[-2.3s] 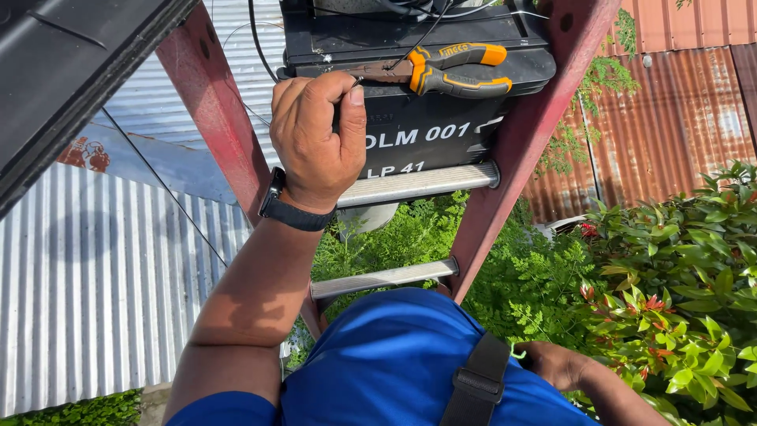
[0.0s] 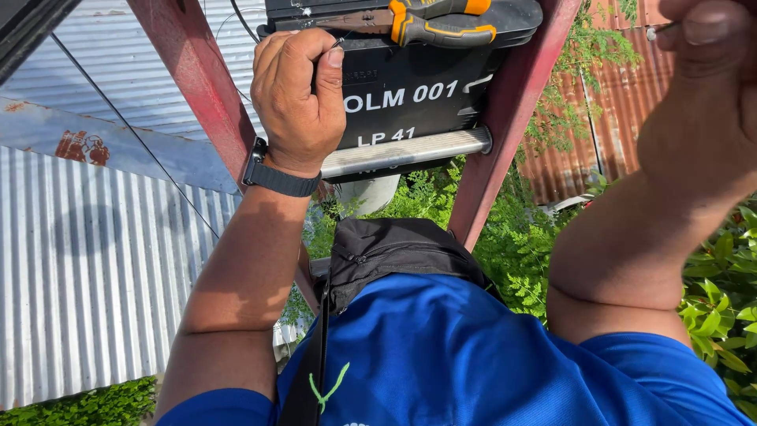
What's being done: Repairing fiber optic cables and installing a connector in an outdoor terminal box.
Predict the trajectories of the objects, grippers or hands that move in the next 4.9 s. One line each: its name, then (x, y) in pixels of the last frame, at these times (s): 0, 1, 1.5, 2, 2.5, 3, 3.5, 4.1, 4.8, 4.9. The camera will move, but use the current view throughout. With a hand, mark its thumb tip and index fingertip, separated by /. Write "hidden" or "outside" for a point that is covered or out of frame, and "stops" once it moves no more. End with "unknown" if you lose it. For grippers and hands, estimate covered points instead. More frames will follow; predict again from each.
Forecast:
black fiber optic cable: (338, 43) (409, 129) (413, 164) (417, 193) (394, 196) (401, 155) (394, 159) (349, 149) (360, 155) (347, 158)
left hand: (337, 47)/(332, 46) (385, 137)/(390, 138) (402, 243)/(381, 217) (406, 217)/(394, 212) (404, 255)/(371, 216) (395, 193)/(374, 176) (391, 192)/(374, 178) (369, 210)/(355, 175) (384, 247)/(371, 244) (383, 240)/(369, 240)
right hand: (643, 23)/(651, 10) (433, 272)/(430, 263) (423, 269)/(420, 263) (423, 327)/(420, 317) (456, 202)/(459, 198) (391, 281)/(356, 269) (405, 255)/(390, 247) (457, 192)/(446, 177) (453, 293)/(436, 235) (455, 268)/(436, 228)

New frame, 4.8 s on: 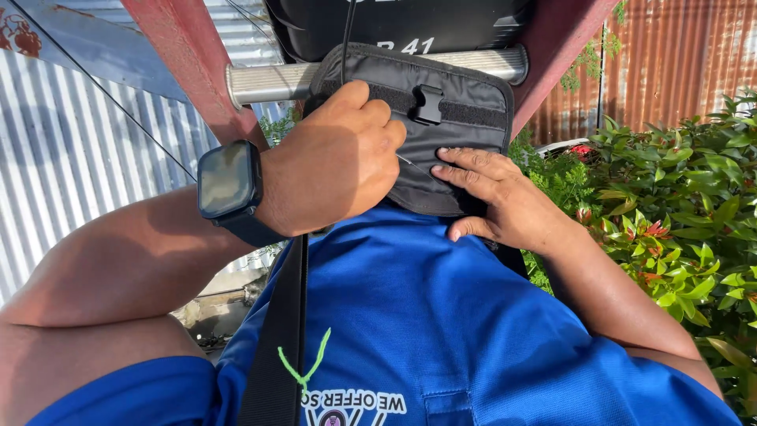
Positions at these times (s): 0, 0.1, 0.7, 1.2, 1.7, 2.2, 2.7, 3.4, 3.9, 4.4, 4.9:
black fiber optic cable: (350, 47) (332, 50) (423, 80) (386, 27) (399, 65) (384, 53) (393, 68) (390, 66) (400, 37) (398, 43) (398, 24)
orange fiber stripping tool: hidden hidden hidden (366, 164) (366, 164) (366, 164) (405, 138) (461, 100) (467, 44) (456, 58) (465, 44)
left hand: (374, 180)/(357, 175) (374, 170)/(356, 169) (406, 126)/(380, 111) (350, 80)/(331, 78) (370, 111)/(346, 104) (363, 107)/(329, 110) (366, 110)/(350, 106) (428, 186)/(414, 64) (433, 89)/(407, 74) (432, 96)/(393, 90) (438, 86)/(412, 73)
right hand: (449, 242)/(436, 172) (453, 215)/(436, 164) (408, 201)/(417, 160) (425, 325)/(409, 318) (442, 239)/(414, 208) (416, 251)/(391, 198) (396, 173)/(397, 167) (492, 121)/(496, 112) (488, 63)/outside (490, 22)/(499, 0) (462, 91)/(473, 16)

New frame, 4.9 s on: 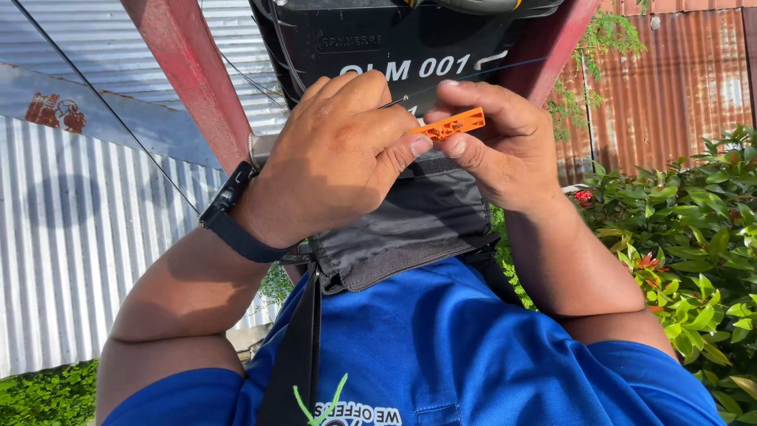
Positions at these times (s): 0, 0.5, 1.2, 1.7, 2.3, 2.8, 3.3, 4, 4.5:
black fiber optic cable: (395, 102) (390, 104) (414, 94) (411, 68) (384, 104) (380, 111) (380, 111) (366, 99) (359, 105)
orange fiber stripping tool: (445, 127) (443, 123) (366, 130) (330, 31) (289, 44) (262, 40) (260, 40) (293, 51) (305, 65)
left hand: (430, 149)/(409, 137) (433, 158)/(419, 117) (380, 174)/(400, 153) (328, 69)/(354, 42) (273, 65)/(299, 31) (238, 59)/(247, 24) (258, 64)/outside (297, 74)/outside (310, 89)/outside
right hand: (452, 148)/(457, 88) (465, 119)/(460, 90) (455, 127)/(435, 122) (412, 87)/(420, 61) (383, 119)/(396, 100) (387, 123)/(403, 117) (388, 124)/(403, 120) (374, 113)/(389, 103) (367, 118)/(379, 107)

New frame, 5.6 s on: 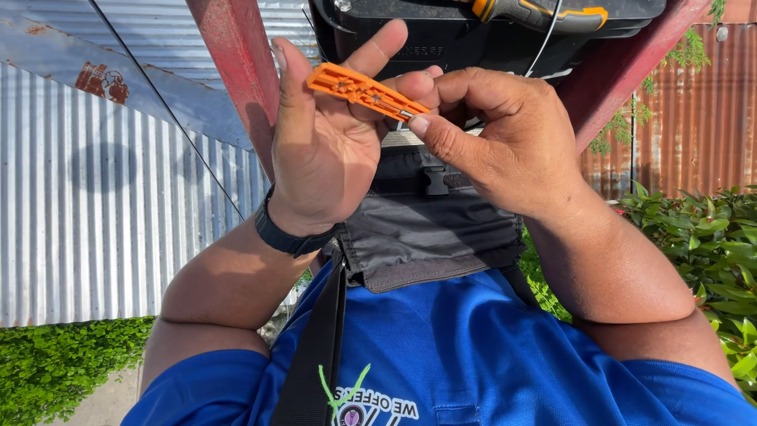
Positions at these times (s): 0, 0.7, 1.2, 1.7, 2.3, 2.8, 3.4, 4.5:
black fiber optic cable: (408, 116) (414, 114) (420, 119) (444, 138) (469, 133) (459, 137) (465, 134) (454, 138)
orange fiber stripping tool: (368, 93) (394, 98) (378, 101) (356, 95) (334, 106) (346, 106) (193, 75) (342, 106)
left hand: (274, 71)/(386, 48) (405, 122)/(398, 62) (403, 110)/(389, 83) (375, 99)/(365, 77) (391, 122)/(358, 103) (414, 128)/(368, 105) (318, 86)/(246, 66) (412, 131)/(358, 94)
right hand: (417, 121)/(425, 103) (422, 119)/(426, 106) (419, 132)/(442, 106) (442, 144)/(463, 133) (471, 136)/(492, 133) (462, 143)/(480, 137) (466, 138)/(485, 138) (455, 144)/(474, 141)

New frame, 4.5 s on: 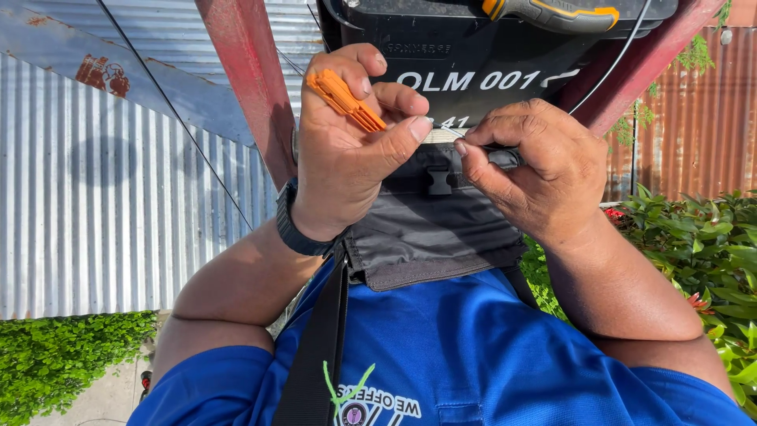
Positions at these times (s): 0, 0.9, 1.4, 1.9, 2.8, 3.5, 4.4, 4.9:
black fiber optic cable: (459, 136) (477, 119) (520, 111) (519, 118) (456, 141) (426, 142) (423, 164) (411, 170)
orange fiber stripping tool: (347, 102) (423, 143) hidden hidden hidden hidden hidden hidden
left hand: (417, 128)/(363, 90) (411, 158)/(437, 103) unknown
right hand: (459, 142)/(479, 139) (485, 125)/(485, 105) (522, 101)/(517, 95) (494, 110)/(492, 88) (461, 136)/(463, 121) (435, 141)/(441, 124) (426, 164)/(433, 147) (419, 172)/(424, 155)

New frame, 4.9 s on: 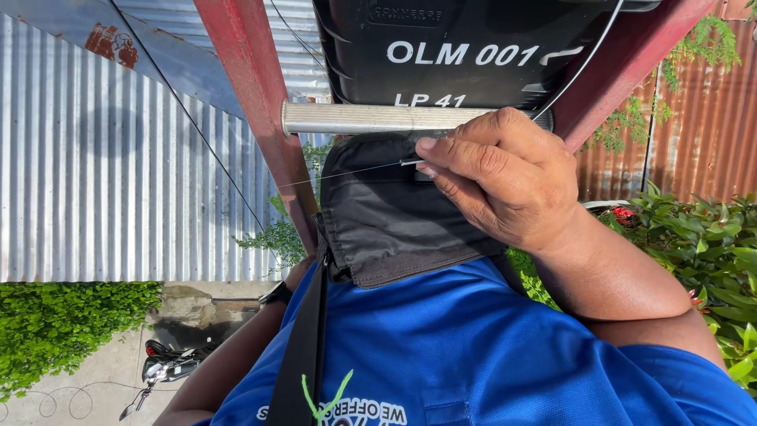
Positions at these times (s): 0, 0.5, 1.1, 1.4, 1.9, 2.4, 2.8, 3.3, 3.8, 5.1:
black fiber optic cable: (414, 162) (423, 162) (427, 163) (426, 162) (431, 159) (432, 166) (434, 162) (496, 44) outside outside
plastic packet with green connector: hidden hidden hidden hidden hidden hidden (267, 284) (388, 102) (533, 10) (507, 55)
left hand: (309, 287)/(316, 278) (309, 304)/(313, 294) (301, 286)/(302, 275) (298, 294)/(298, 287) (304, 296)/(301, 288) (304, 299)/(305, 288) (277, 288)/(273, 282) (363, 136)/(395, 78) (511, 21)/(528, 9) (506, 34)/(502, 49)
right hand: (423, 165)/(429, 146) (428, 166)/(437, 148) (430, 165)/(440, 145) (431, 163)/(438, 144) (430, 162)/(441, 142) (435, 164)/(449, 148) (439, 162)/(448, 143) (471, 81)/(514, 61) (526, 56)/(529, 24) (514, 35)/(533, 49)

